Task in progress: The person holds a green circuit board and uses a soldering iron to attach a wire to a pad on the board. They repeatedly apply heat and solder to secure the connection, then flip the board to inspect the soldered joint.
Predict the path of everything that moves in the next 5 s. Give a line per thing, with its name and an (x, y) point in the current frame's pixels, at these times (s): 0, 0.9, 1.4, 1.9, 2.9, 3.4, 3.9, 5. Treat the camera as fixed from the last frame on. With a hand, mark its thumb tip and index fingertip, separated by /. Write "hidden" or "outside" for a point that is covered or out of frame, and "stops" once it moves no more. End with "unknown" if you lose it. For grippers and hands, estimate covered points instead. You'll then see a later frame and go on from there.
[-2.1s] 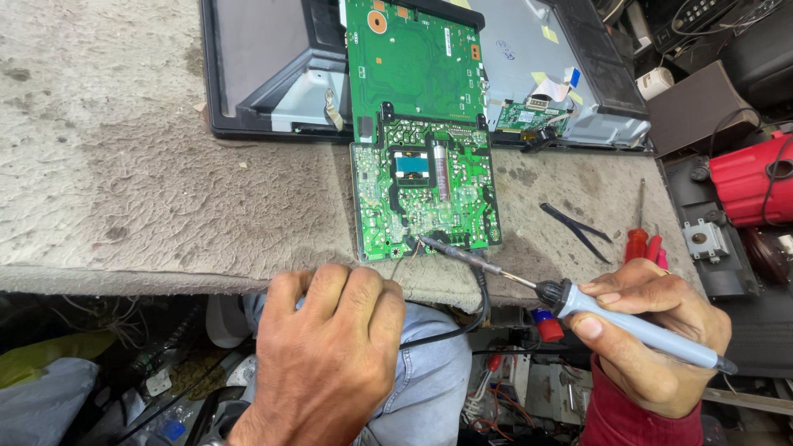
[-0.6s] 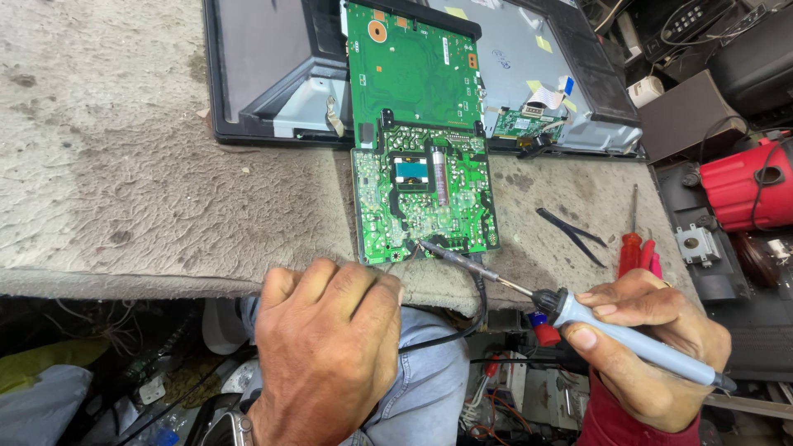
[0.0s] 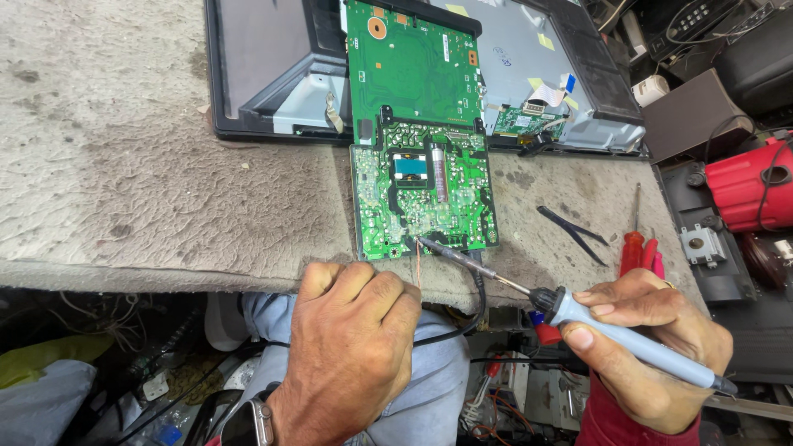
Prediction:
soldering iron with light blue handle: (565, 305) (686, 373) outside outside outside outside hidden (527, 344)
copper braid wire with white spool: (418, 266) hidden hidden hidden hidden hidden (481, 366) (391, 259)
left hand: (405, 320)/(412, 302) (268, 435)/(263, 430) (230, 393)/(227, 385) (425, 320)/(405, 326) (436, 309)/(445, 288) (442, 310)/(448, 294) (461, 369)/(448, 366) (377, 267)/(352, 290)
right hand: (582, 324)/(602, 312) (693, 366)/(714, 360) outside outside outside outside unknown

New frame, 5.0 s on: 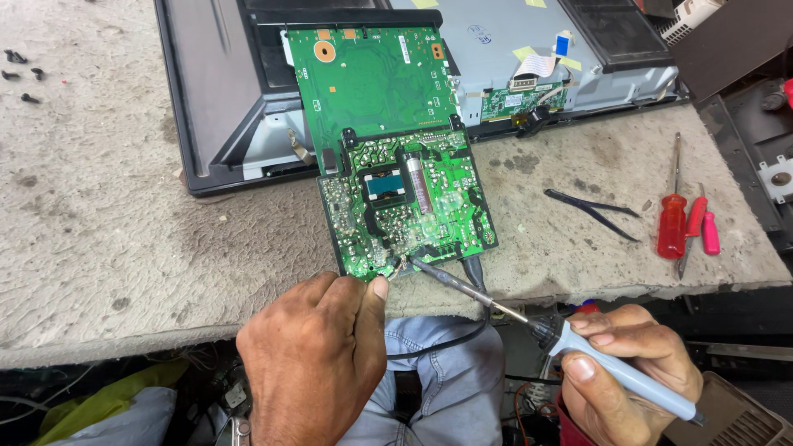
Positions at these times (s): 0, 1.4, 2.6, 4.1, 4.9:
soldering iron with light blue handle: (559, 336) (553, 335) (502, 356) (518, 344) (539, 297)
copper braid wire with white spool: (394, 273) (396, 270) (393, 270) (409, 273) (426, 259)
left hand: (379, 284)/(361, 309) (381, 285)/(363, 301) (388, 292)/(371, 277) (407, 303)/(404, 292) (431, 294)/(421, 286)
right hand: (585, 351)/(606, 349) (563, 354)/(603, 342) (505, 394)/(540, 392) (525, 368)/(576, 367) (503, 292)/(531, 291)

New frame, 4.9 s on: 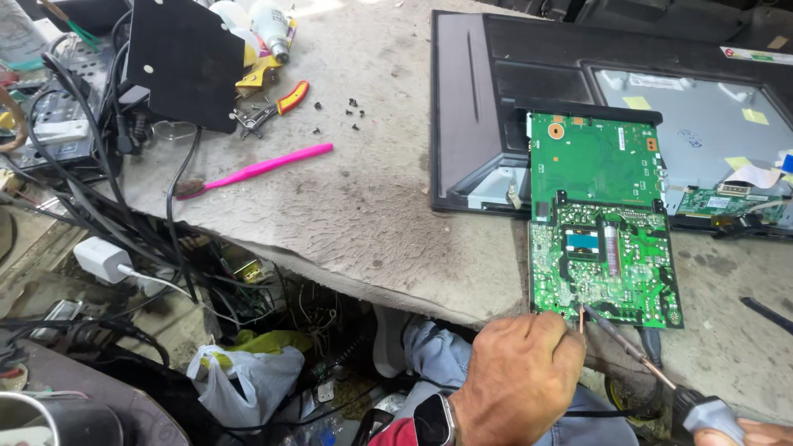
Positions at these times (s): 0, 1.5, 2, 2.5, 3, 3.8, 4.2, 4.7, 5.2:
soldering iron with light blue handle: (700, 413) outside outside outside (738, 432) outside outside outside outside
copper braid wire with white spool: (581, 321) (563, 322) (563, 324) (566, 327) (569, 329) (569, 325) (571, 325) (574, 329) (576, 329)
left hand: (577, 355)/(569, 344) (552, 347)/(546, 330) (556, 349)/(549, 331) (562, 351)/(552, 333) (566, 355)/(558, 341) (569, 353)/(559, 338) (571, 347)/(558, 341) (576, 352)/(565, 346) (575, 350)/(564, 344)
right hand: (651, 390)/(689, 402) outside outside outside outside/(769, 425) outside outside outside outside

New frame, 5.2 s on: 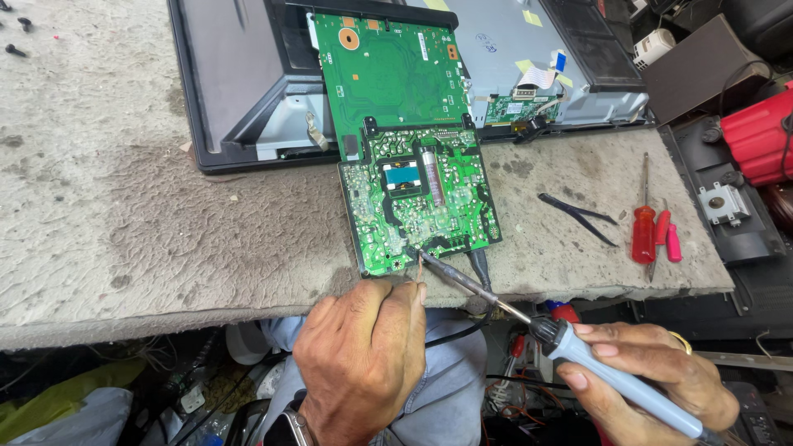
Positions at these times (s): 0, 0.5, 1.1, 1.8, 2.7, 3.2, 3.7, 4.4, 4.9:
soldering iron with light blue handle: (560, 339) (561, 342) (555, 337) (566, 322) (587, 352) (587, 350) (588, 348) (581, 344) (577, 343)
copper braid wire with white spool: (420, 269) (415, 269) (416, 267) (403, 272) (399, 288) stops
left hand: (423, 290)/(412, 289) (419, 291)/(405, 289) (418, 291)/(405, 289) (411, 307)/(378, 265) (416, 321)/(360, 275) (417, 319)/(360, 281) (416, 321)/(362, 283) (415, 322)/(358, 285) (414, 322)/(358, 267)
right hand: (576, 372)/(601, 341) (582, 378)/(609, 349) (570, 369)/(606, 345) (592, 351)/(613, 325) (613, 382)/(637, 339) (608, 379)/(612, 357) (610, 375)/(620, 358) (591, 367)/(616, 366) (604, 377)/(614, 362)

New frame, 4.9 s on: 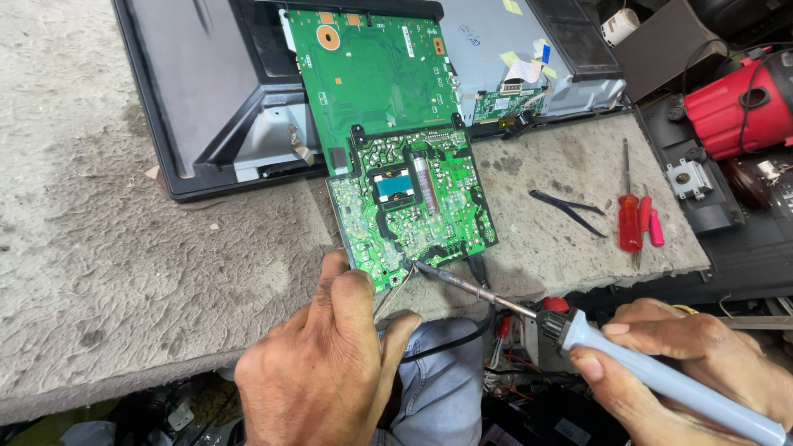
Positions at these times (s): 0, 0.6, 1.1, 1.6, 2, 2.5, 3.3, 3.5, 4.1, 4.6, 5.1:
soldering iron with light blue handle: (570, 332) (566, 337) (563, 327) (551, 330) (550, 329) (539, 313) (562, 337) (557, 331) (558, 315) (554, 300) (531, 284)
copper braid wire with white spool: (393, 294) (394, 293) (393, 293) (407, 288) (410, 289) (399, 282) (361, 302) (365, 297) (403, 268) (401, 260) (399, 257)
left hand: (412, 330)/(351, 280) (412, 327)/(349, 290) (407, 321)/(352, 291) (413, 325)/(397, 316) (420, 325)/(406, 316) (399, 320)/(384, 307) (346, 335)/(336, 329) (348, 332)/(338, 326) (394, 301)/(381, 297) (401, 288)/(385, 291) (399, 288)/(387, 293)
right hand: (598, 364)/(606, 348) (584, 359)/(598, 345) (587, 356)/(610, 336) (569, 351)/(610, 328) (560, 352)/(602, 329) (556, 333)/(586, 316) (589, 354)/(599, 343) (584, 348)/(591, 339) (587, 327)/(587, 322) (586, 312)/(585, 308) (562, 294)/(562, 289)

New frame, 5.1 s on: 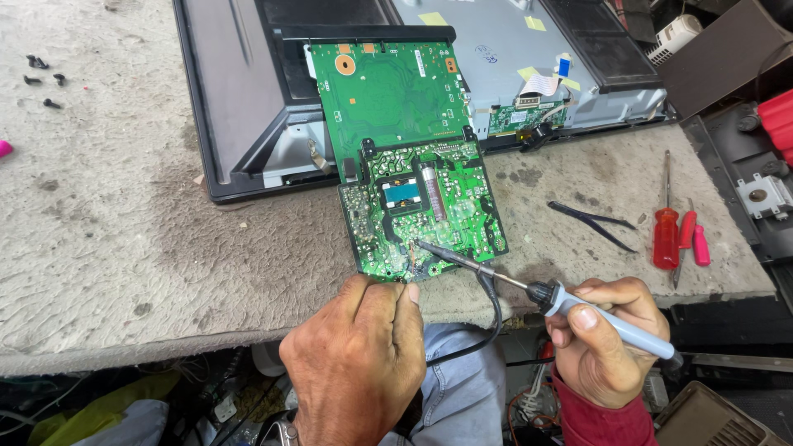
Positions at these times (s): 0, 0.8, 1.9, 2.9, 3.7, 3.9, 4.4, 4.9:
soldering iron with light blue handle: (555, 299) (594, 265) (620, 207) (541, 210) (622, 193) (651, 188) (652, 236) (584, 206)
green circuit board: (404, 149) (404, 149) (514, 78) (400, 155) (509, 86) (531, 92) (545, 104) (432, 145)
copper braid wire with white spool: (413, 263) (377, 259) (600, 193) (327, 267) (612, 239) (648, 196) (520, 144) (398, 251)
left hand: (412, 291)/(400, 296) (372, 288)/(360, 295) (559, 216)/(537, 233) (307, 287)/(313, 310) (556, 266)/(532, 275) (651, 216)/(606, 209) (503, 169)/(478, 185) (367, 274)/(371, 290)
right hand: (588, 310)/(589, 305) (606, 314)/(623, 282) (510, 250)/(610, 232) (455, 269)/(532, 239) (511, 248)/(614, 216) (546, 237)/(651, 206) (562, 230)/(666, 201) (477, 272)/(577, 237)

